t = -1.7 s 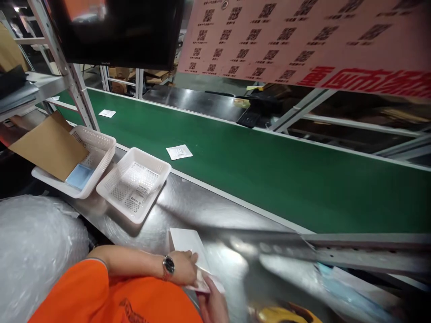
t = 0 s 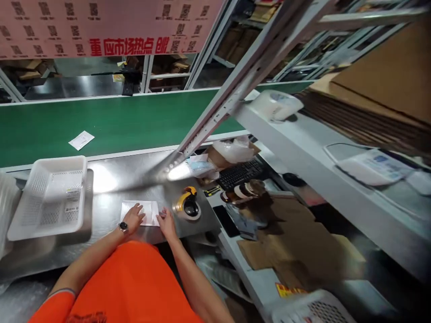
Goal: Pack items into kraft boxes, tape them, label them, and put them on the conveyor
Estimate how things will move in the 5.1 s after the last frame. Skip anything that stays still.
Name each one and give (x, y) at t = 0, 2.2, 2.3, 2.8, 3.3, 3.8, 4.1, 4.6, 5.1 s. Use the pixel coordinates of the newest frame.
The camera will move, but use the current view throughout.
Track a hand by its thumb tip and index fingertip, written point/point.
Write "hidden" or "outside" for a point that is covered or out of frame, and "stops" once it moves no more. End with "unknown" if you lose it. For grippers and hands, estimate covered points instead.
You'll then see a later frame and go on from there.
white bubble mailer: (139, 214) (141, 211) (139, 212) (138, 214) (141, 212) (137, 209) (140, 205) (144, 203) (145, 203)
left hand: (139, 220)/(144, 215) (150, 224)/(147, 202) (150, 224)/(147, 202) (147, 226)/(147, 203) (134, 218)/(135, 197) (65, 201)/(62, 195) (76, 208)/(70, 200) (77, 204)/(73, 202) unknown

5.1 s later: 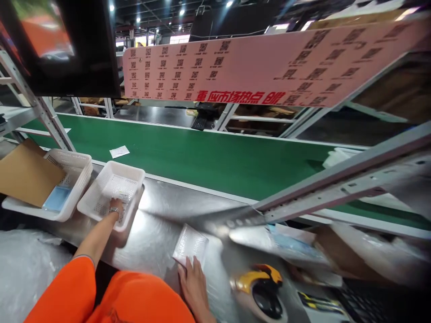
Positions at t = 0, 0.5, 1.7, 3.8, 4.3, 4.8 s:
printed shipping label: (119, 207) (119, 205) (192, 232) (214, 297) (192, 247) (191, 247)
right hand: (182, 266)/(185, 257) (188, 277)/(190, 271) (202, 257)/(193, 255) (204, 288)/(197, 285) (191, 257)/(193, 267) (196, 262)/(199, 262)

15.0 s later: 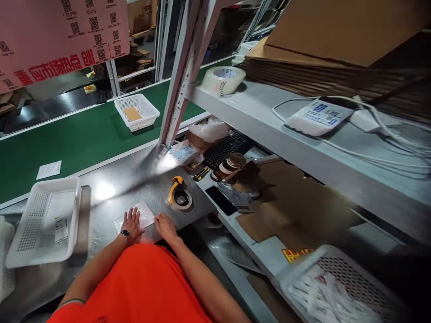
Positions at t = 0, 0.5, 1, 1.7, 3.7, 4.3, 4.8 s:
white bubble mailer: (137, 218) (134, 219) (137, 217) (132, 221) (136, 204) (135, 207) (135, 207)
printed shipping label: (61, 230) (61, 230) (61, 230) (61, 230) hidden (98, 207) (125, 203)
right hand: (156, 219)/(154, 222) (282, 247)/(275, 244) unknown

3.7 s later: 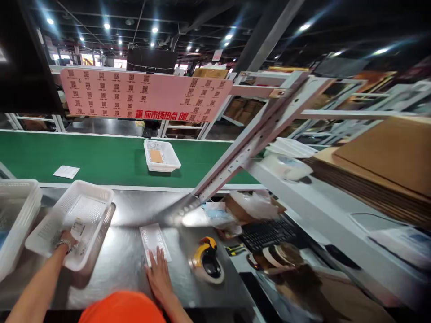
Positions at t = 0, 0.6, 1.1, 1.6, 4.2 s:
printed shipping label: hidden (135, 226) (164, 237) (183, 250) (152, 246)
right hand: (147, 266)/(147, 252) (154, 245)/(148, 246) (176, 255)/(167, 257) (194, 264)/(183, 266) (147, 248)/(144, 237)

